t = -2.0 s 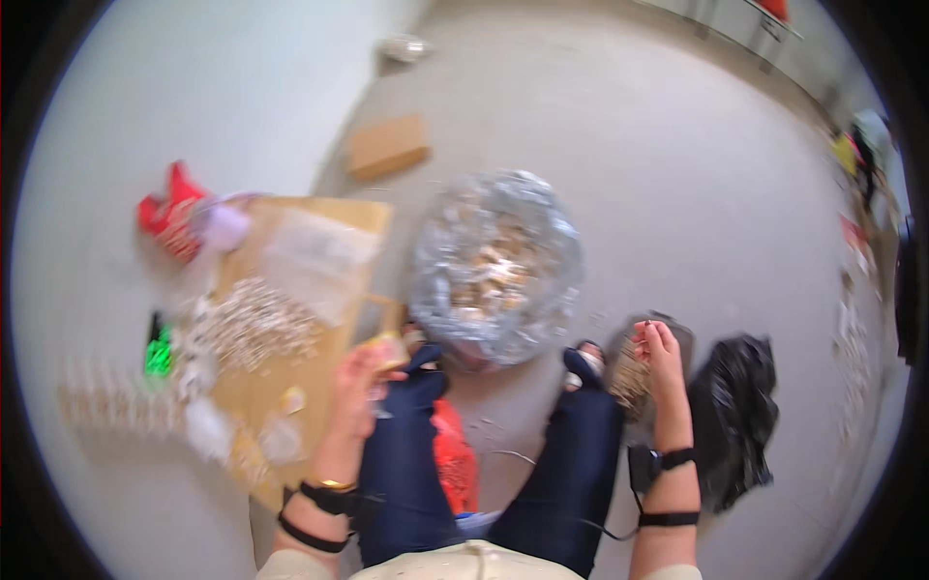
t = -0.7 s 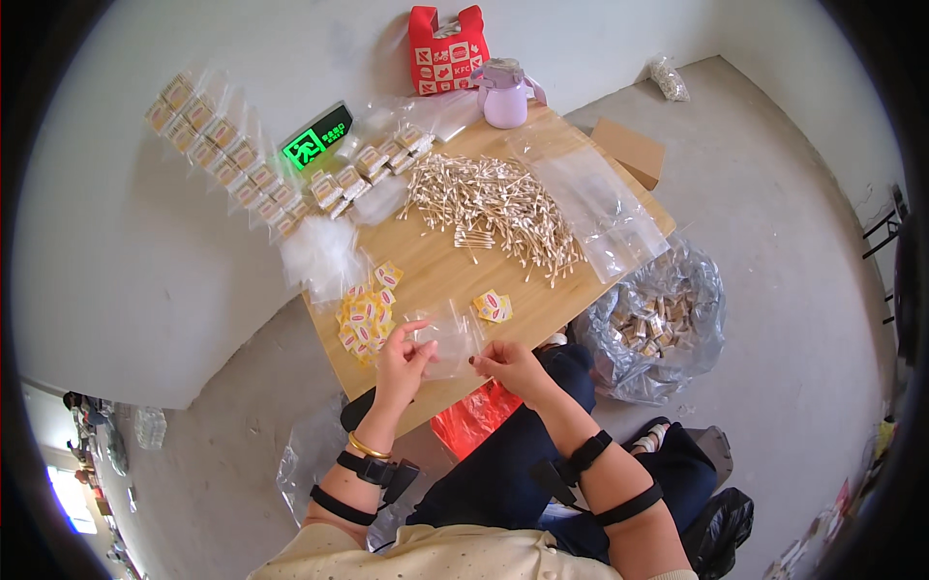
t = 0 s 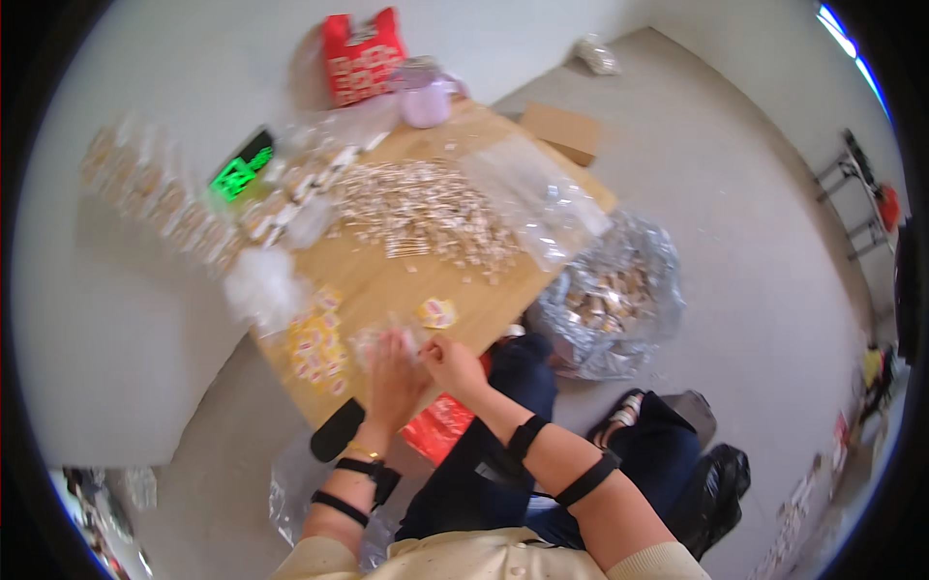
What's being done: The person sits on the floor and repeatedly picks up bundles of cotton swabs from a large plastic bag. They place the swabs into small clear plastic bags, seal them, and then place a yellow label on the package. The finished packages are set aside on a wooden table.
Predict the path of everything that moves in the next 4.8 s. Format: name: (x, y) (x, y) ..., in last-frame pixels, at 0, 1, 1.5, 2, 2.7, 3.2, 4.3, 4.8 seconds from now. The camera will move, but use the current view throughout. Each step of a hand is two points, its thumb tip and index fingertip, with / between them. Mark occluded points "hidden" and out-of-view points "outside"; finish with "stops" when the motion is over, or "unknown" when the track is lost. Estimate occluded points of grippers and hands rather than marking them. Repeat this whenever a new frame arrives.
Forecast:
small clear zip bag: hidden hidden (570, 323) (594, 312) (662, 309) (684, 303) (684, 310) (673, 305)
bundle of wooden cotton swabs: hidden hidden (570, 323) (594, 312) (662, 309) (685, 302) (683, 310) (672, 304)
left hand: (425, 379)/(403, 338) (683, 271)/(683, 271) (622, 278)/(627, 284) (621, 277)/(623, 278) (668, 298)/(654, 278) (682, 309)/(674, 311) (673, 287)/(667, 294) (683, 307)/(678, 278)
right hand: (428, 353)/(434, 352) (648, 323)/(642, 324) (581, 329)/(581, 330) (594, 322)/(599, 324) (676, 322)/(674, 319) (679, 314)/(680, 319) (704, 311)/(696, 312) (679, 313)/(677, 309)

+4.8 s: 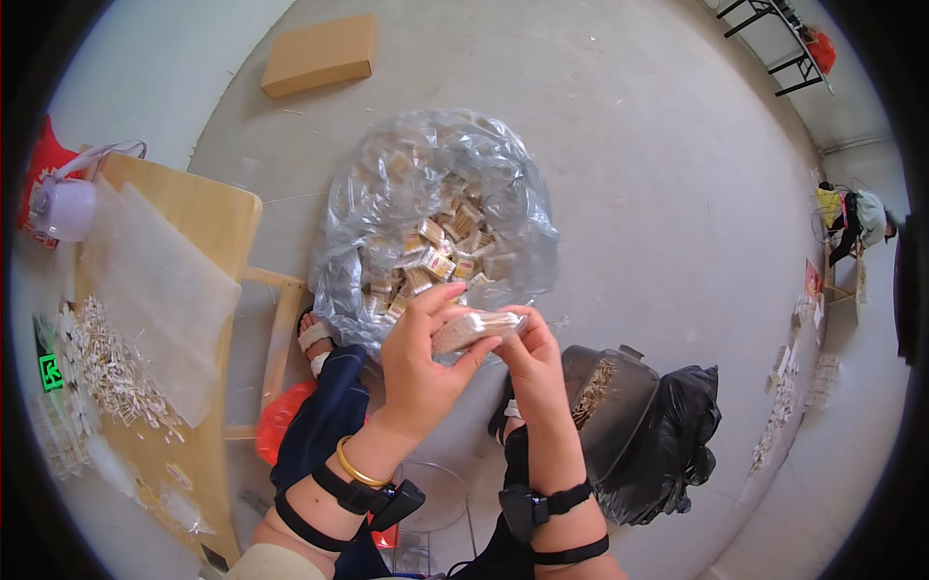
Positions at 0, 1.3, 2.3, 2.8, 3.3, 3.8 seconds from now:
small clear zip bag: (475, 331) (468, 315) (493, 340) (484, 341) stops
bundle of wooden cotton swabs: (472, 331) (461, 315) (494, 340) stops
left hand: (493, 338)/(459, 289) (453, 304)/(448, 291) (463, 317)/(462, 319) (456, 315)/(454, 320) stops
right hand: (502, 327)/(499, 314) (514, 316)/(501, 311) (544, 311)/(515, 322) (537, 307)/(501, 319) stops

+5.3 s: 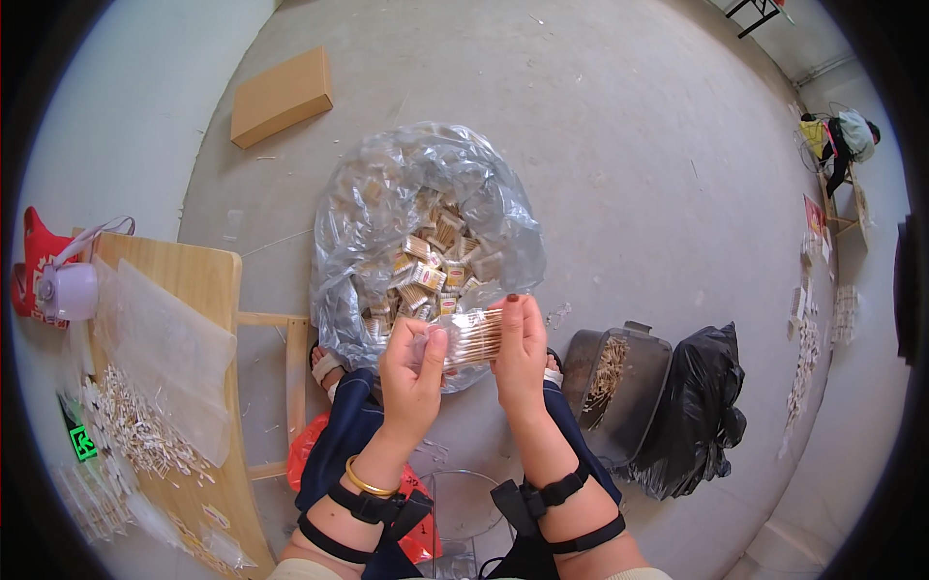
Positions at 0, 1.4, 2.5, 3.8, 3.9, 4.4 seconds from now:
small clear zip bag: (454, 339) (441, 408) outside (227, 521) (232, 516) hidden
bundle of wooden cotton swabs: (480, 335) (614, 423) hidden hidden hidden hidden
left hand: (440, 332)/(438, 342) (416, 394)/(422, 403) outside (267, 522)/(227, 506) (268, 517)/(227, 501) (240, 503)/(204, 480)
right hand: (516, 298)/(496, 317) (642, 412)/(630, 410) outside (315, 508)/(307, 495) (326, 505)/(321, 489) (497, 502)/(500, 486)

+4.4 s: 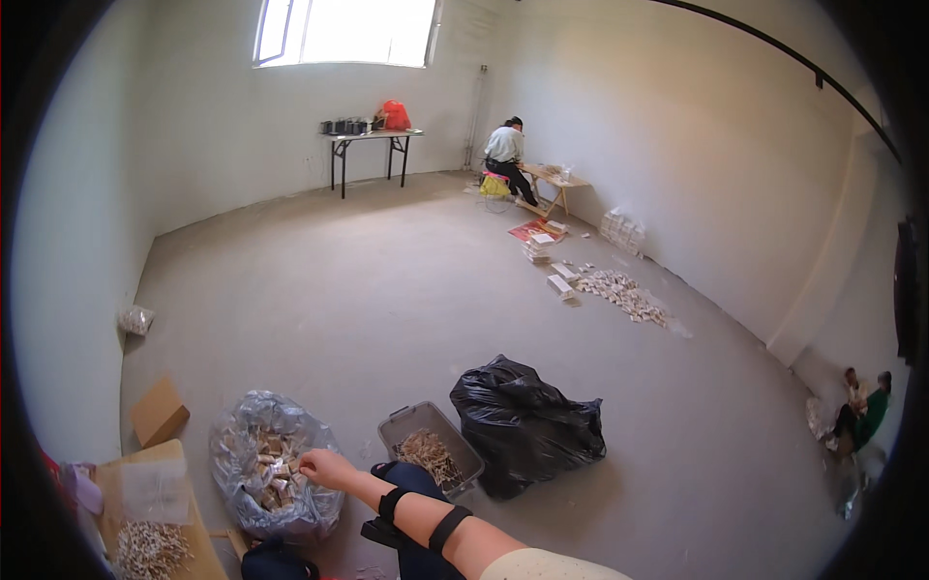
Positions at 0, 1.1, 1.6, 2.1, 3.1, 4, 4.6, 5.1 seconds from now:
clear packet of cotton swabs: hidden hidden hidden (289, 471) (279, 455) (275, 444) stops
left hand: outside (262, 457)/(261, 452) (277, 468)/(272, 462) (264, 458)/(260, 452) (276, 454)/(268, 446) (269, 444)/(270, 451) (253, 436)/(264, 447) (257, 437)/(270, 443)
right hand: (302, 470)/(304, 468) (318, 474)/(317, 479) (298, 490)/(290, 479) (299, 481)/(294, 473) (291, 451)/(292, 450) (281, 443)/(286, 442) (277, 422)/(278, 429) (279, 419)/(282, 433)

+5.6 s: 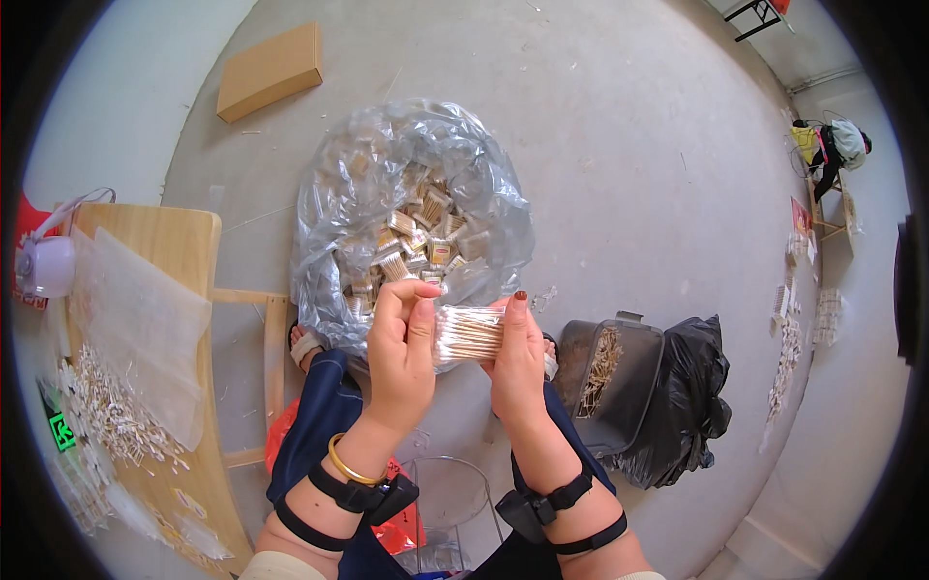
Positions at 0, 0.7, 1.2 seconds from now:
left hand: (429, 299)/(436, 293) (442, 308)/(419, 339) (443, 308)/(426, 333)

